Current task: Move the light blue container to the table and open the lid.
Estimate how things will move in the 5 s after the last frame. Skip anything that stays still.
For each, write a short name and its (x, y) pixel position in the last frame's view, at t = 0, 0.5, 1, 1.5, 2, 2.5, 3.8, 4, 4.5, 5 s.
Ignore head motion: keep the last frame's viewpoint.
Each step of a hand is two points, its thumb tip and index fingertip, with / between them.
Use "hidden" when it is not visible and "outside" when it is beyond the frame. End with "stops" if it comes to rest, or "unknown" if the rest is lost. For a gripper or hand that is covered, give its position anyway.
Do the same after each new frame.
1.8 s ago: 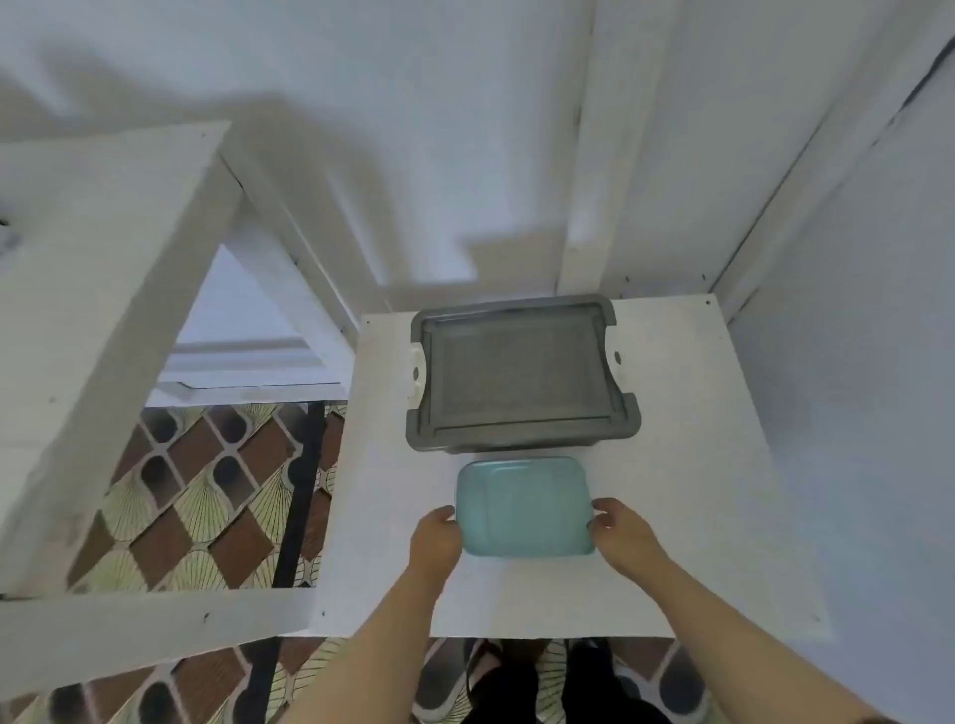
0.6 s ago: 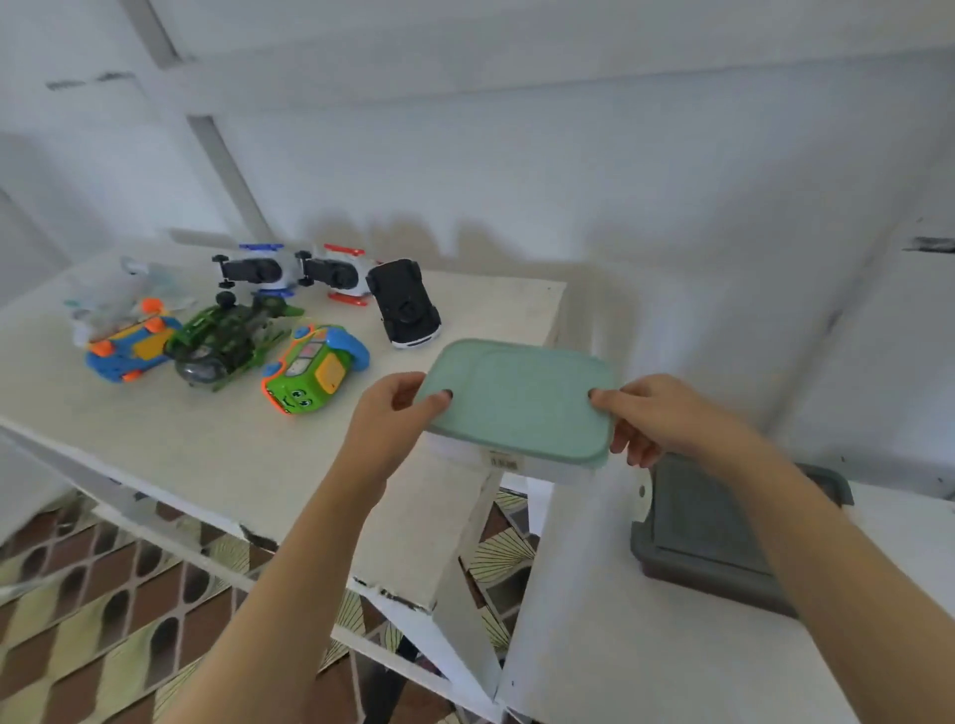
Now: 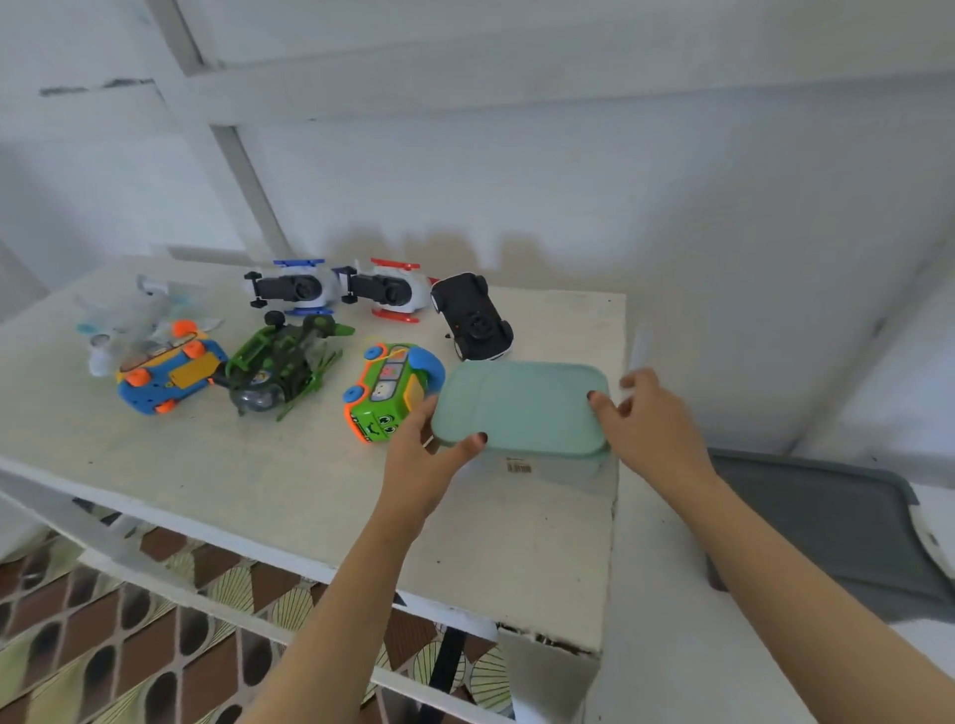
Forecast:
light blue lid: (521, 408) (525, 406) (523, 401) (508, 397) (515, 360) (524, 338) (507, 524) (512, 541) (511, 533) (505, 527)
clear plastic container: (522, 446) (525, 444) (528, 439) (528, 435) (526, 425) (528, 414) stops
left hand: (481, 438)/(460, 396) (515, 450)/(438, 385) (503, 454)/(434, 384) (507, 448)/(428, 384) (505, 449)/(443, 388) (499, 447)/(426, 385) (401, 503)/(394, 530) (413, 508)/(402, 532) (419, 501)/(410, 515) (426, 493)/(415, 506)
right hand: (593, 390)/(612, 394) (564, 482)/(569, 414) (560, 439)/(565, 404) (551, 380)/(578, 392) (544, 312)/(560, 348) (567, 284)/(559, 312) (555, 452)/(600, 491) (562, 484)/(614, 511) (600, 407)/(611, 440) (610, 410)/(614, 435)

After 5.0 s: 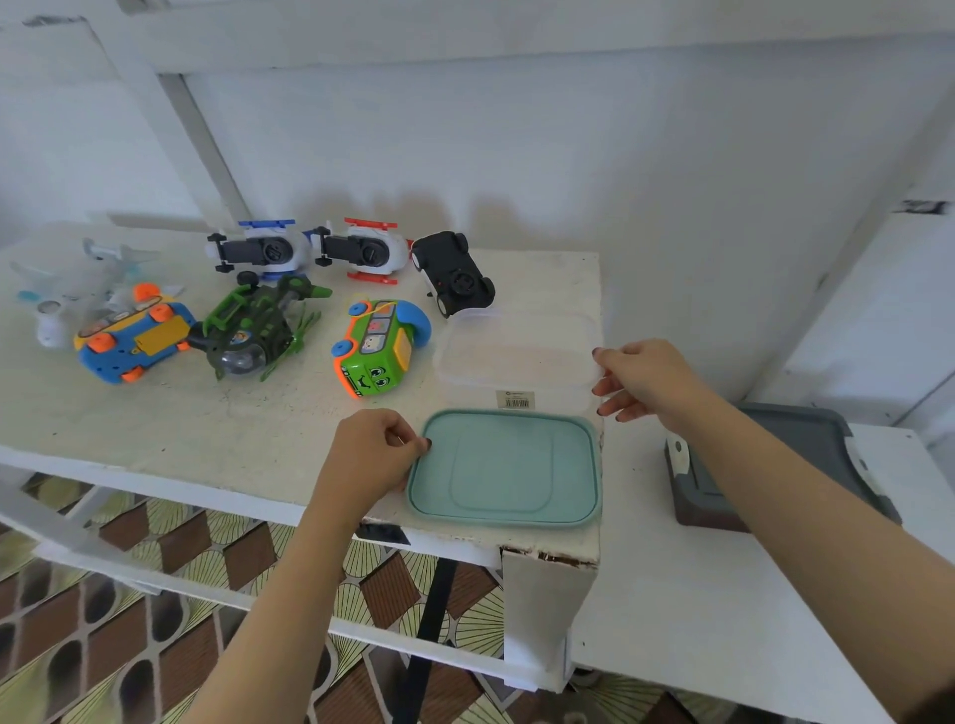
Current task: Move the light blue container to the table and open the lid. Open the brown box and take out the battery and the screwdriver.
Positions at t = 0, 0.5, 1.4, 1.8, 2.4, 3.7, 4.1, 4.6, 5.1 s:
gray box lid: (783, 463) (783, 463) (771, 458) (768, 463) (760, 468) (775, 670) (769, 631) stops
left hand: (423, 439)/(414, 450) (475, 345)/(471, 355) (715, 476)/(683, 459) (696, 449)/(680, 450) (669, 459)/(660, 467) (687, 661)/(687, 651) (680, 539)/(678, 516) (719, 494)/(721, 491) (716, 503)/(711, 507)
right hand: (595, 351)/(601, 374) (658, 368)/(647, 399) (881, 490)/(889, 502) (876, 466)/(890, 489) (894, 486)/(893, 481) (916, 686)/(903, 692) (911, 563)/(896, 544) (809, 514)/(809, 512) (790, 494)/(773, 465)

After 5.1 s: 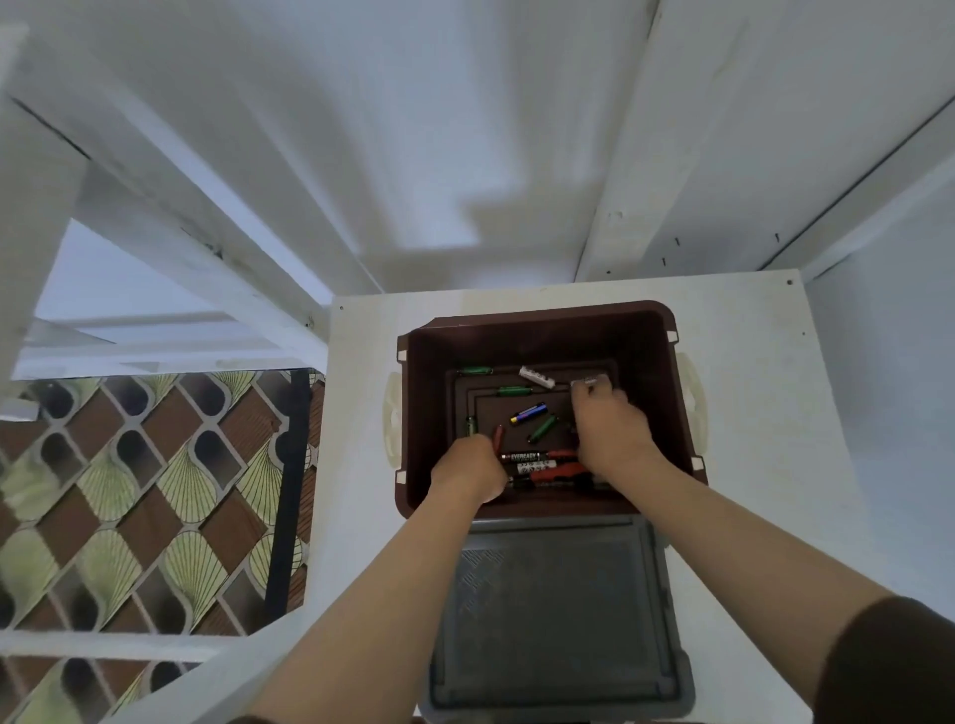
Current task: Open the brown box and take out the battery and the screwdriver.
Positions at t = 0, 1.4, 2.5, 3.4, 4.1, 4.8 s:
handful of batteries with a blue and red one: (594, 415) (583, 415) (608, 394) (599, 388) (604, 393) (614, 379)
handful of green, blue and white batteries: (519, 424) (537, 409) (543, 404) (543, 404) (541, 405) (536, 407)
left hand: (485, 467)/(486, 466) (544, 449)/(551, 393) (556, 413)/(552, 381) (567, 422)/(542, 368) (557, 417)/(522, 387) (603, 437)/(596, 366)
right hand: (592, 433)/(579, 384) (579, 416)/(564, 395) (597, 392)/(599, 400) (591, 388)/(592, 398) (594, 391)/(592, 402) (602, 374)/(595, 380)

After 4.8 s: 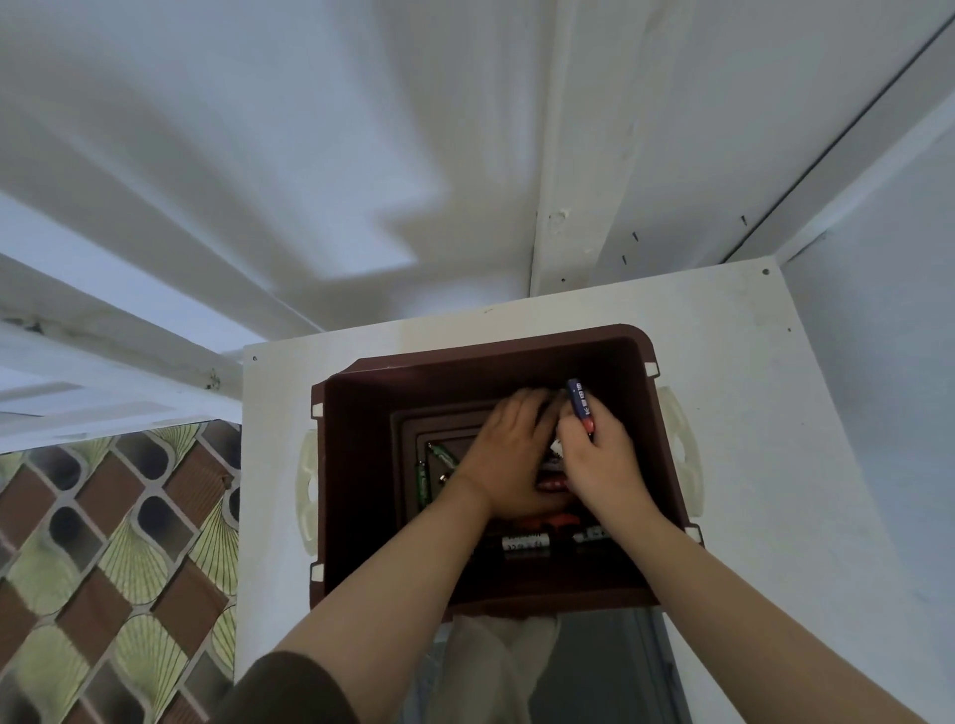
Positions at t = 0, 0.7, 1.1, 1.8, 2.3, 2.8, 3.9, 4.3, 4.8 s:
handful of green, blue and white batteries: (492, 455) (477, 452) (472, 452) (447, 457) (447, 457) (447, 457) (448, 461) (432, 455) (452, 473)
left hand: (574, 486)/(558, 397) (578, 462)/(573, 397) (557, 442)/(569, 399) (529, 422)/(529, 413) (529, 522)/(512, 503) (550, 523)/(525, 502) (493, 431)/(461, 422) (460, 435)/(449, 415) (429, 424)/(428, 421)

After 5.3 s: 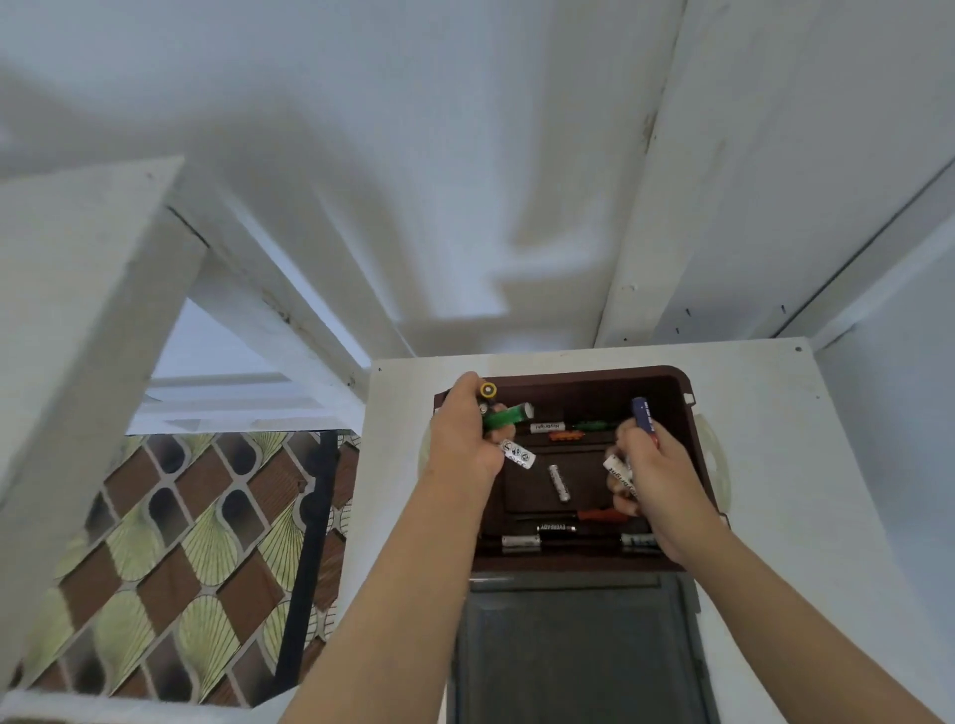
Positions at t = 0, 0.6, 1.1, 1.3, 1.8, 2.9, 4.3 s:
handful of batteries with a blue and red one: (631, 446) (468, 457) hidden hidden outside outside hidden
handful of green, blue and white batteries: (504, 422) (295, 419) hidden hidden outside outside hidden
left hand: (488, 386)/(484, 393) (303, 358)/(269, 388) unknown
right hand: (618, 430)/(617, 443) (447, 431)/(438, 449) unknown

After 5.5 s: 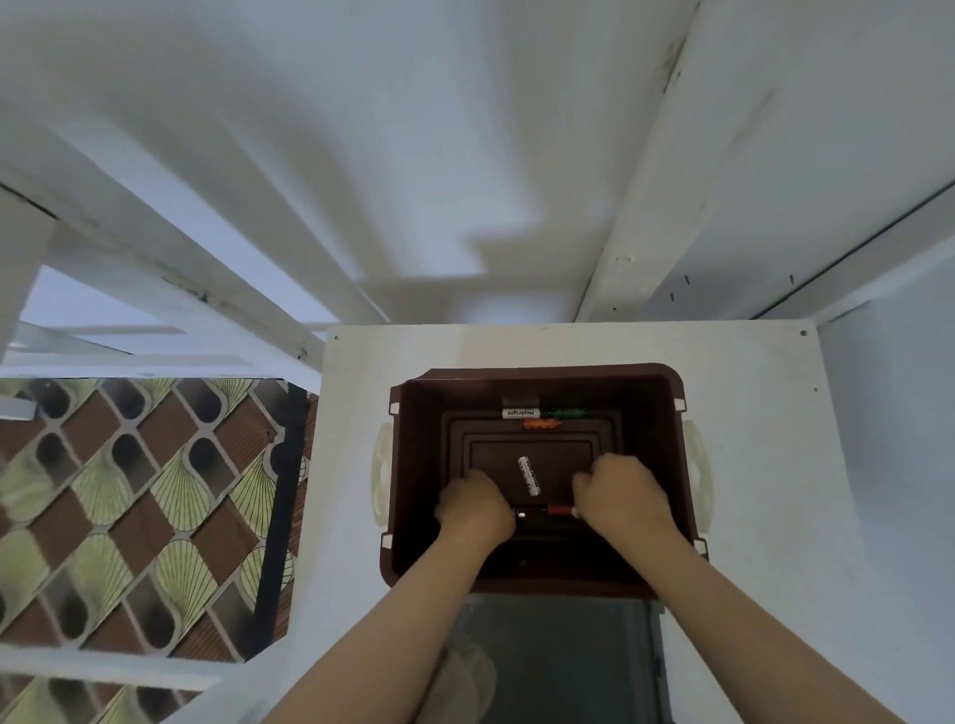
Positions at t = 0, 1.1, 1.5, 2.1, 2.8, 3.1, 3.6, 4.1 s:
handful of green, orange and white batteries: (600, 490) (612, 468) (589, 450) (560, 442) (586, 425) (573, 421) (568, 443) (569, 436)
handful of black and white batteries: (485, 511) (450, 500) (454, 493) (469, 452) (507, 438) (506, 435) (498, 432) (494, 439)
orange-handled screwdriver: (560, 511) (562, 484) stops
left hand: (494, 511)/(474, 485) (454, 484)/(454, 468) (459, 490)/(468, 469) (473, 458)/(470, 434) (518, 478)/(497, 440) (498, 437)/(480, 429) (508, 423)/(492, 418) (506, 425)/(496, 411)
right hand: (585, 472)/(590, 496) (609, 480)/(606, 451) (570, 433)/(568, 439) (542, 435)/(553, 447) (562, 416)/(586, 420) (551, 412)/(590, 417) (582, 423)/(538, 416) (546, 420)/(547, 419)

